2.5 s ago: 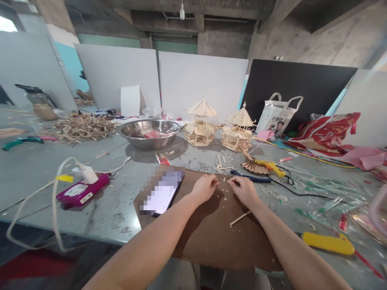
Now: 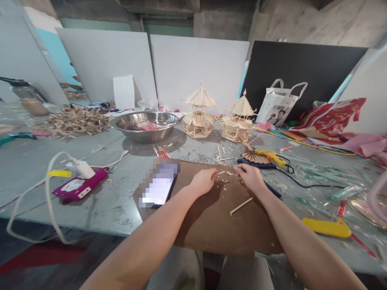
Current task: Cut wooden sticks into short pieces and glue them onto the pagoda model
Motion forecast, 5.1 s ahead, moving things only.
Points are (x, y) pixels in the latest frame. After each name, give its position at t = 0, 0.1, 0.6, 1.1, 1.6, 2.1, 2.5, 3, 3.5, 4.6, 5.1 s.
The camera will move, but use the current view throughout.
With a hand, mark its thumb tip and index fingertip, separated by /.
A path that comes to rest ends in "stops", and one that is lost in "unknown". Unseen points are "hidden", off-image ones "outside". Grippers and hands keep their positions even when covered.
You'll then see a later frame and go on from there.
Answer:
black smartphone: (160, 184) (160, 184) (160, 184) (160, 184) (160, 184) (162, 185) (154, 181) (147, 176) (147, 174) (127, 175) (131, 175)
brown work mat: (210, 208) (210, 208) (210, 208) (210, 208) (210, 208) (210, 208) (203, 203) (192, 202) (192, 200) (207, 211) (210, 209)
short wooden stick: (219, 173) (218, 172) (214, 167) (168, 159) (164, 162) hidden hidden hidden hidden (169, 150) (174, 149)
left hand: (217, 174)/(217, 177) (216, 174)/(216, 176) (211, 171)/(212, 173) (165, 163)/(166, 165) (162, 164)/(157, 166) (178, 185)/(163, 171) (168, 180)/(158, 162) (160, 176)/(150, 159) (157, 175)/(146, 159) (171, 154)/(163, 153) (178, 156)/(174, 151)
right hand: (237, 168)/(234, 170) (247, 162)/(244, 163) (240, 168)/(238, 167) (239, 170)/(237, 170) (238, 171)/(236, 171) (239, 170)/(236, 170) (239, 170)/(236, 170) (226, 186)/(229, 186) (228, 187)/(228, 186) (234, 178)/(236, 183) (232, 179)/(234, 180)

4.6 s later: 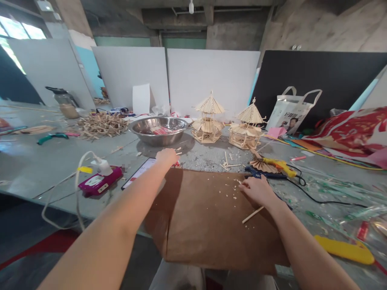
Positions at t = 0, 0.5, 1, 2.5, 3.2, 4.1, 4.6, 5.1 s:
short wooden stick: (178, 153) (183, 152) (184, 147) hidden hidden hidden hidden hidden
bunch of chopsticks in red-printed wrappers: (177, 164) hidden hidden (216, 179) (216, 179) (215, 179) (221, 181) (227, 179)
left hand: (179, 157)/(173, 155) (186, 159)/(183, 154) (185, 157)/(182, 152) (222, 174)/(217, 179) (221, 175)/(217, 180) (221, 175)/(217, 180) (227, 177)/(226, 182) (231, 182)/(228, 186)
right hand: (240, 185)/(242, 191) (238, 185)/(240, 187) (237, 185)/(240, 185) (254, 174)/(258, 171) (252, 167)/(253, 167) (266, 172)/(270, 175) (228, 171)/(227, 173) (239, 169)/(239, 171)

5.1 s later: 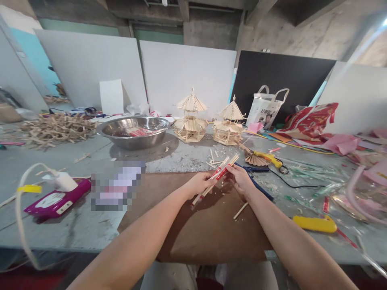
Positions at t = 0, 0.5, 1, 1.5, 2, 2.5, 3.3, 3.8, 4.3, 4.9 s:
short wooden stick: hidden hidden hidden (203, 167) (201, 176) (209, 178) (213, 180) (192, 160) (187, 160) (181, 154)
short wooden stick: (241, 210) (241, 210) (241, 210) (241, 210) (223, 186) (211, 178) (215, 180) (193, 160) (187, 160) (181, 154)
bunch of chopsticks in red-printed wrappers: (215, 178) (215, 174) (198, 167) (200, 170) (197, 167) (198, 170) (198, 170) (198, 170) (202, 167) (205, 163)
left hand: (219, 180)/(216, 184) (215, 175)/(213, 181) (198, 168)/(194, 174) (206, 167)/(209, 173) (207, 166)/(212, 168) (216, 171)/(221, 173) (221, 179)/(222, 184) (198, 160)/(201, 160) (191, 159)/(194, 161) (186, 155)/(189, 156)
right hand: (226, 166)/(225, 168) (227, 164)/(228, 168) (234, 162)/(233, 165) (243, 203)/(236, 196) (230, 192)/(228, 192) (212, 178)/(212, 178) (217, 172)/(213, 172) (213, 175)/(210, 174) (199, 211)/(194, 190) (217, 175)/(217, 167)

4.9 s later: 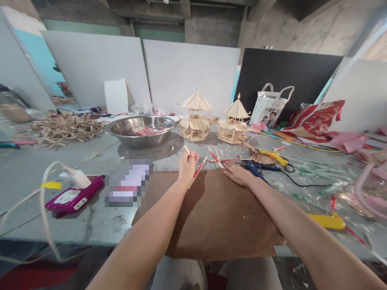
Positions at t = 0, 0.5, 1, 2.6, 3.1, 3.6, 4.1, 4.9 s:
brown work mat: (207, 212) (208, 213) (222, 206) (220, 211) stops
yellow utility knife: (324, 221) (324, 221) (324, 221) (305, 190) (234, 171) (240, 172) (247, 173) (247, 173)
short wooden stick: (188, 151) (187, 141) (198, 160) (191, 165) (191, 164) (192, 164) (218, 166) (216, 162)
short wooden stick: (189, 151) (188, 141) (199, 160) (191, 165) (191, 164) (193, 164) (219, 166) (218, 162)
bunch of chopsticks in red-printed wrappers: (212, 160) (219, 156) stops
left hand: (193, 152)/(196, 154) (194, 142)/(197, 142) (202, 162)/(204, 166) (197, 167)/(199, 173) (196, 168)/(199, 173) (196, 169)/(199, 173) (223, 166)/(225, 168) (222, 165)/(223, 169)
right hand: (224, 172)/(223, 165) (188, 205)/(182, 194) (199, 193)/(195, 179) (305, 192)/(292, 188) (232, 174)/(226, 171) (237, 164)/(231, 162) (242, 152)/(227, 148) (226, 161)/(214, 158)

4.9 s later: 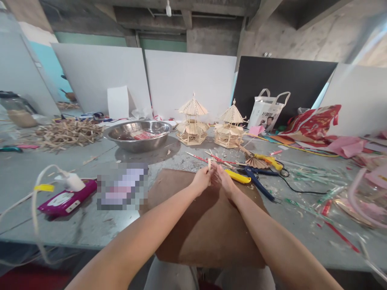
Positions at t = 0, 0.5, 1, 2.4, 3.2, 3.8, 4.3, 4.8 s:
left hand: (215, 171)/(216, 174) (213, 178)/(214, 183) (213, 179)/(214, 184) (213, 180)/(211, 185) (212, 180)/(211, 186) (211, 179)/(211, 184) (213, 178)/(211, 185) (209, 175)/(205, 183)
right hand: (217, 166)/(207, 163) (210, 174)/(208, 173) (210, 175)/(211, 178) (211, 175)/(209, 176) (211, 175)/(210, 177) (210, 175)/(209, 175) (212, 174)/(210, 174) (248, 170)/(249, 169)

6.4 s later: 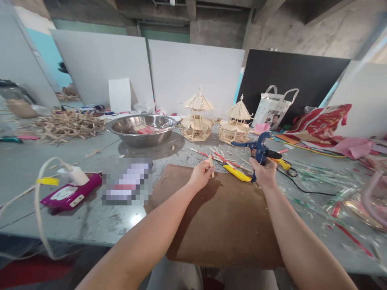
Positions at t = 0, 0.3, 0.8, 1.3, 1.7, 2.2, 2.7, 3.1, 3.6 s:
blue-handled cutter: (259, 151) (248, 154) (241, 156) (243, 159) (237, 160) (230, 164) (228, 166) (230, 167) (231, 173)
short wooden stick: (211, 166) (210, 165) (210, 165) (216, 170) (213, 171) (213, 172) (213, 173) (215, 175) (213, 181)
short wooden stick: (212, 166) (211, 165) (211, 165) (217, 170) (214, 171) (214, 172) (214, 173) (216, 175) (214, 181)
left hand: (214, 168)/(212, 174) (215, 166)/(213, 172) (214, 167)/(213, 171) (220, 173)/(218, 179) (219, 172)/(216, 177) (218, 178)/(216, 181) (218, 178)/(216, 182) (218, 180)/(216, 184) (218, 186)/(216, 189)
right hand: (251, 158)/(252, 163) (240, 165)/(243, 168) (236, 168)/(239, 167) (236, 167)/(237, 165) (234, 168)/(234, 163) (233, 173)/(231, 163) (232, 175)/(228, 163) (235, 176)/(229, 163) (237, 181)/(229, 177)

